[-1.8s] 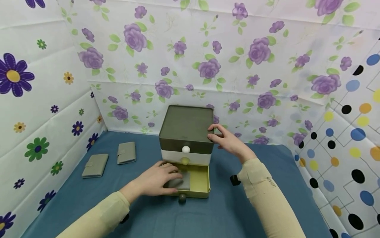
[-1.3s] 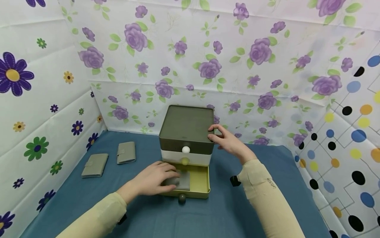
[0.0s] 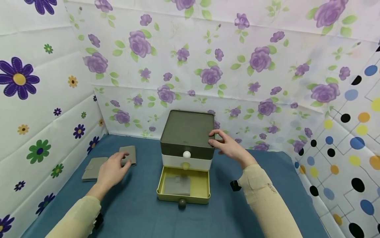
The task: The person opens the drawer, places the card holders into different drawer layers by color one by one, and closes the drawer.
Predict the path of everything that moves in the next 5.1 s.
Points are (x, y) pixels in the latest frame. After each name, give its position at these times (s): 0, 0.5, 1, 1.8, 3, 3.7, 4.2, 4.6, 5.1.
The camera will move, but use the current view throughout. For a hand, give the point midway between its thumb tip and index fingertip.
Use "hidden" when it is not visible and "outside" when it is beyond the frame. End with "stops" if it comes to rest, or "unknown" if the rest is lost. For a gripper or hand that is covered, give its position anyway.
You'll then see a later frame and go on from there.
gray card holder: (128, 156) (128, 156) (128, 155) (130, 156) (131, 155) (132, 158) (133, 160) (137, 161) (137, 161)
left hand: (130, 156) (127, 151) (129, 149) (131, 153) (132, 152) (132, 156) (133, 157) (136, 158) (137, 158)

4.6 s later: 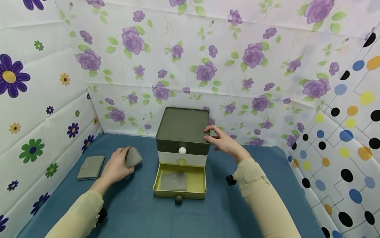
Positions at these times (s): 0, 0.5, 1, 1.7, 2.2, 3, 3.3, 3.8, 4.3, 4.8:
gray card holder: (133, 158) (133, 159) (136, 160) (138, 164) (140, 165) (147, 169) (151, 170) (154, 172) (162, 175) (172, 177)
left hand: (132, 156) (133, 156) (136, 158) (139, 162) (142, 163) (150, 167) (153, 168) (157, 169) (164, 172) (175, 177)

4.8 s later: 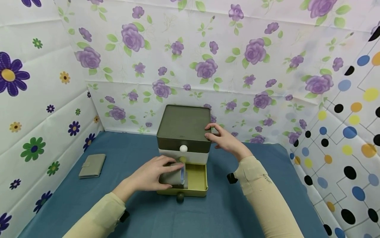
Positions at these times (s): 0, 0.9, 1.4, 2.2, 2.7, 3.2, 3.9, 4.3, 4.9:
gray card holder: (173, 175) (191, 177) (194, 177) (193, 180) stops
left hand: (177, 174) (194, 178) (198, 177) (197, 178) (190, 173) (169, 166) (133, 151) (120, 147) (105, 147)

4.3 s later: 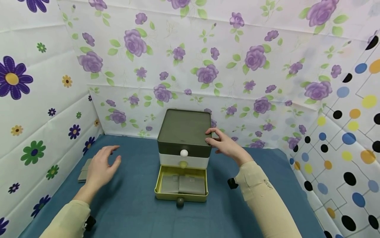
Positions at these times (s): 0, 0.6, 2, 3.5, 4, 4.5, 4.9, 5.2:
gray card holder: (88, 169) (88, 169) (93, 168) stops
left hand: (120, 151) (105, 151) (96, 163) stops

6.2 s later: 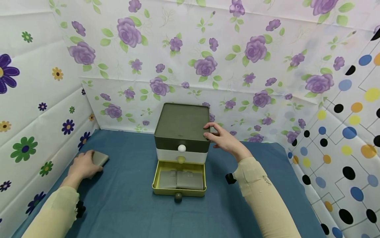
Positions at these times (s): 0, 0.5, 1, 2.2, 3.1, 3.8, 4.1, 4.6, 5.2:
gray card holder: (97, 159) (100, 158) (108, 156) (132, 159) (163, 173) (174, 176) stops
left hand: (98, 158) (101, 157) (109, 154) (133, 157) (164, 170) (175, 174) (174, 176) (174, 184) (174, 184)

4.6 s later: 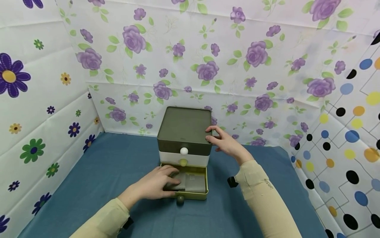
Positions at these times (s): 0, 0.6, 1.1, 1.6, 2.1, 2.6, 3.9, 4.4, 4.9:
yellow-green drawer with dark knob: (182, 184) (182, 184) (182, 184) (182, 184) (182, 184) (182, 184) (182, 179) (182, 176) (183, 173)
left hand: (176, 186) (176, 186) (166, 185) (159, 203) (174, 202) (179, 200) (181, 191) (181, 187) (182, 180)

